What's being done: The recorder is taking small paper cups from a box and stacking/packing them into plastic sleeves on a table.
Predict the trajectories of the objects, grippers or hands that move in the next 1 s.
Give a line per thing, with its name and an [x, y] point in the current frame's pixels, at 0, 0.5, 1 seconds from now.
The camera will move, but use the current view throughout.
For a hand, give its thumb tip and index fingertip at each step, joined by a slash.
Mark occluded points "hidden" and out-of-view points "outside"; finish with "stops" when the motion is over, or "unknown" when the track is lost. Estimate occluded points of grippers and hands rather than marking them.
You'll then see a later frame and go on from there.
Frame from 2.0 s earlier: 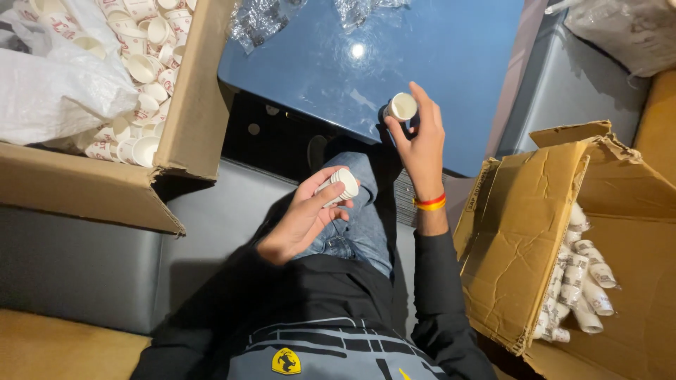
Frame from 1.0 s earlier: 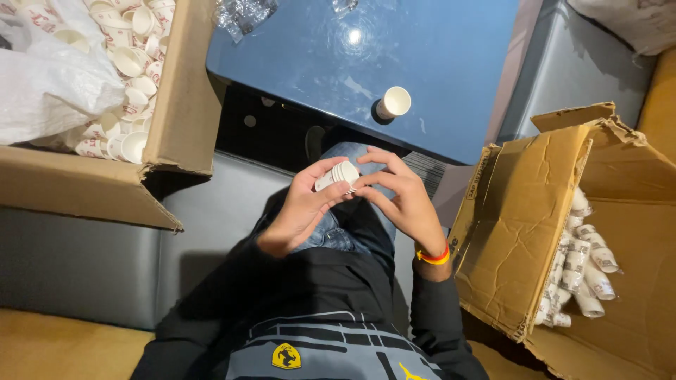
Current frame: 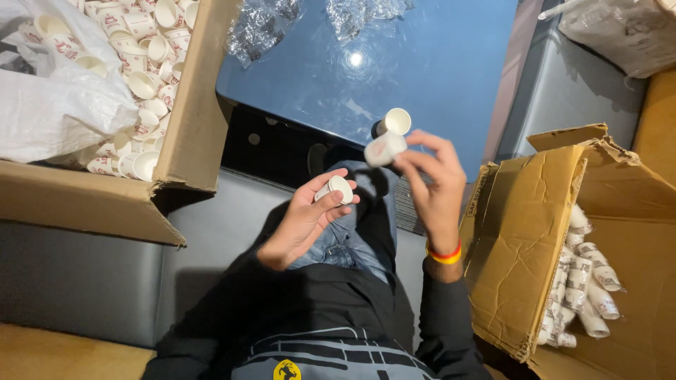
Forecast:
small white paper cup: [384, 149] [399, 115] [399, 115]
right hand: [395, 166]/[396, 159] [371, 186]/[375, 168] [410, 142]/[415, 132]

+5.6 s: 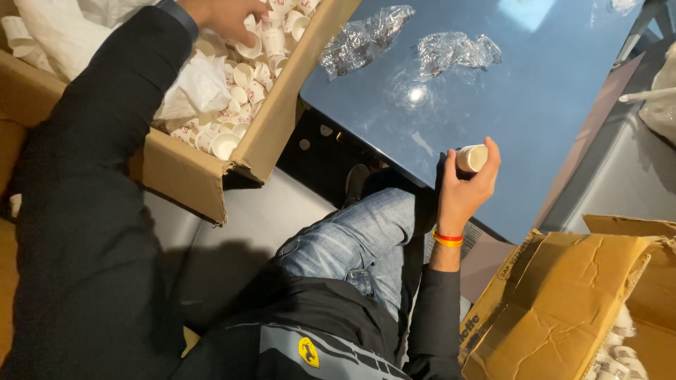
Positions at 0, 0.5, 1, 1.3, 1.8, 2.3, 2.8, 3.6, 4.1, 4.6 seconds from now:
bunch of white paper cups: [249, 37] [300, 127] [364, 230] [371, 220] [369, 228] [368, 227] [371, 221] [361, 224] [361, 232] [368, 236]
small white paper cup: hidden hidden [465, 198] [497, 152] [472, 149] [472, 149] hidden hidden hidden hidden
small white paper cup: hidden hidden [381, 220] [386, 214] [393, 208] [494, 152] [473, 151] [473, 151] hidden hidden
small white paper cup: hidden hidden hidden hidden hidden hidden hidden [511, 159] [474, 151] [474, 151]
left hand: [254, 41]/[260, 14] [295, 154]/[307, 116] [364, 245]/[382, 205] [369, 217]/[378, 203] [373, 228]/[388, 202] [365, 224]/[373, 214] [370, 221]/[375, 207] [363, 209]/[371, 210] [362, 226]/[379, 201] [367, 233]/[381, 193]
right hand: [451, 151]/[488, 139] [451, 167]/[516, 158] [439, 203]/[455, 203] [473, 153]/[488, 154] [387, 222]/[392, 187] [474, 155]/[486, 156] [375, 244]/[386, 201] [482, 162]/[499, 163] [433, 197]/[453, 184] [376, 252]/[376, 239]

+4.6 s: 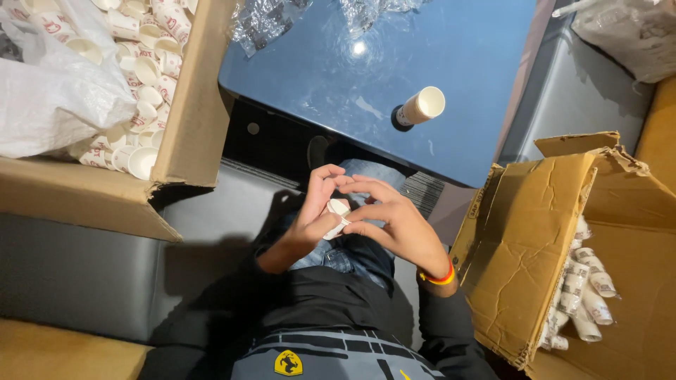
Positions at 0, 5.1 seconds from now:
right hand: [348, 235]/[345, 221] [415, 129]/[475, 100]

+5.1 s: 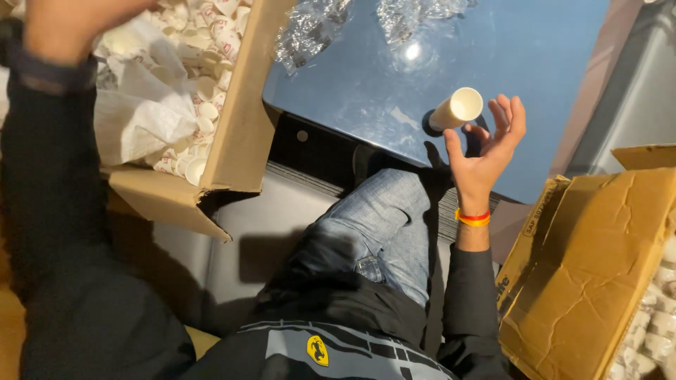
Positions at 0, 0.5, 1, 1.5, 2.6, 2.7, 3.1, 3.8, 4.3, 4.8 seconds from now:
bunch of white paper cups: hidden [335, 223] [356, 221] [362, 248] [358, 214] [359, 209] [355, 212] [348, 196] [345, 191] [357, 176]
small white paper cup: hidden hidden [387, 217] [388, 222] [469, 89] [464, 92] [445, 98] [445, 98] [445, 98] hidden
small white paper cup: hidden hidden hidden hidden hidden hidden hidden hidden [479, 95] [447, 95]
right hand: [444, 133]/[508, 102] [349, 245]/[336, 220] [377, 230]/[392, 199] [382, 230]/[394, 201] [454, 104]/[477, 74] [448, 112]/[479, 78] [352, 238]/[356, 187] [365, 221]/[369, 204] [488, 119]/[493, 112] [385, 189]/[386, 168]

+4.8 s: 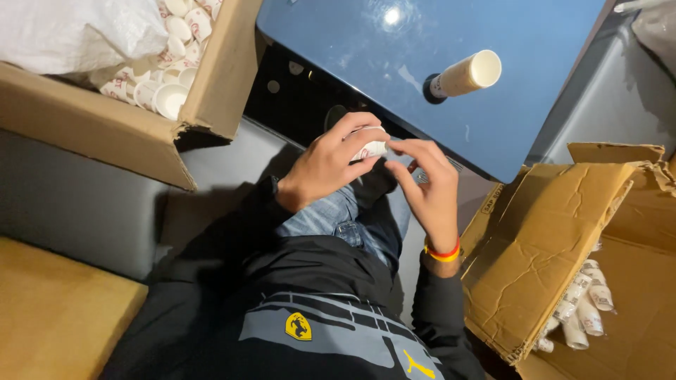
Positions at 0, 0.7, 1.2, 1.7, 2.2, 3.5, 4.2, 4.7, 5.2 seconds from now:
bunch of white paper cups: [367, 145] [357, 157] [364, 165] [366, 158] [364, 158] [376, 156] hidden hidden hidden
small white paper cup: hidden [531, 76] [491, 67] [491, 67] [491, 67] hidden hidden hidden hidden
clear plastic sleeve: outside outside outside outside outside outside outside [374, 23] [404, 148]
left hand: [374, 157]/[383, 135] [372, 173]/[377, 142] [374, 177]/[382, 150] [369, 161]/[381, 140] [370, 167]/[380, 139] [373, 159]/[383, 132] outside [323, 58]/[331, 28] [348, 171]/[351, 141]
right hand: [391, 161]/[398, 139] [536, 96]/[557, 86] [494, 106]/[502, 92] [399, 176]/[402, 164] [522, 88]/[529, 84] [416, 152]/[431, 125] [483, 70]/[524, 31] [450, 85]/[528, 44] [381, 182]/[387, 174]

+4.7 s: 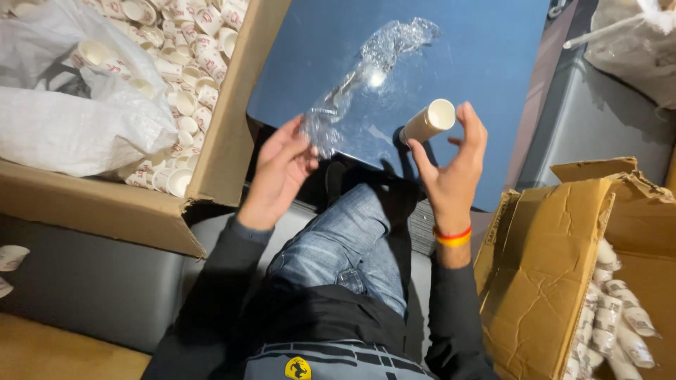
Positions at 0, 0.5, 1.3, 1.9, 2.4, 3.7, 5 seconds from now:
clear plastic sleeve: [333, 111] [385, 205] [402, 219] [404, 237] [404, 260] [402, 253] [365, 235]
left hand: [303, 138]/[308, 116] [337, 225]/[339, 198] [346, 233]/[348, 222] [378, 271]/[386, 263] [363, 257]/[381, 217] [345, 229]/[348, 214] [330, 206]/[328, 201]
right hand: [407, 143]/[454, 106] [368, 230]/[371, 222] [374, 236]/[377, 222] [377, 227]/[390, 214] [367, 249]/[386, 217] [410, 267]/[416, 256] [392, 244]/[389, 239]

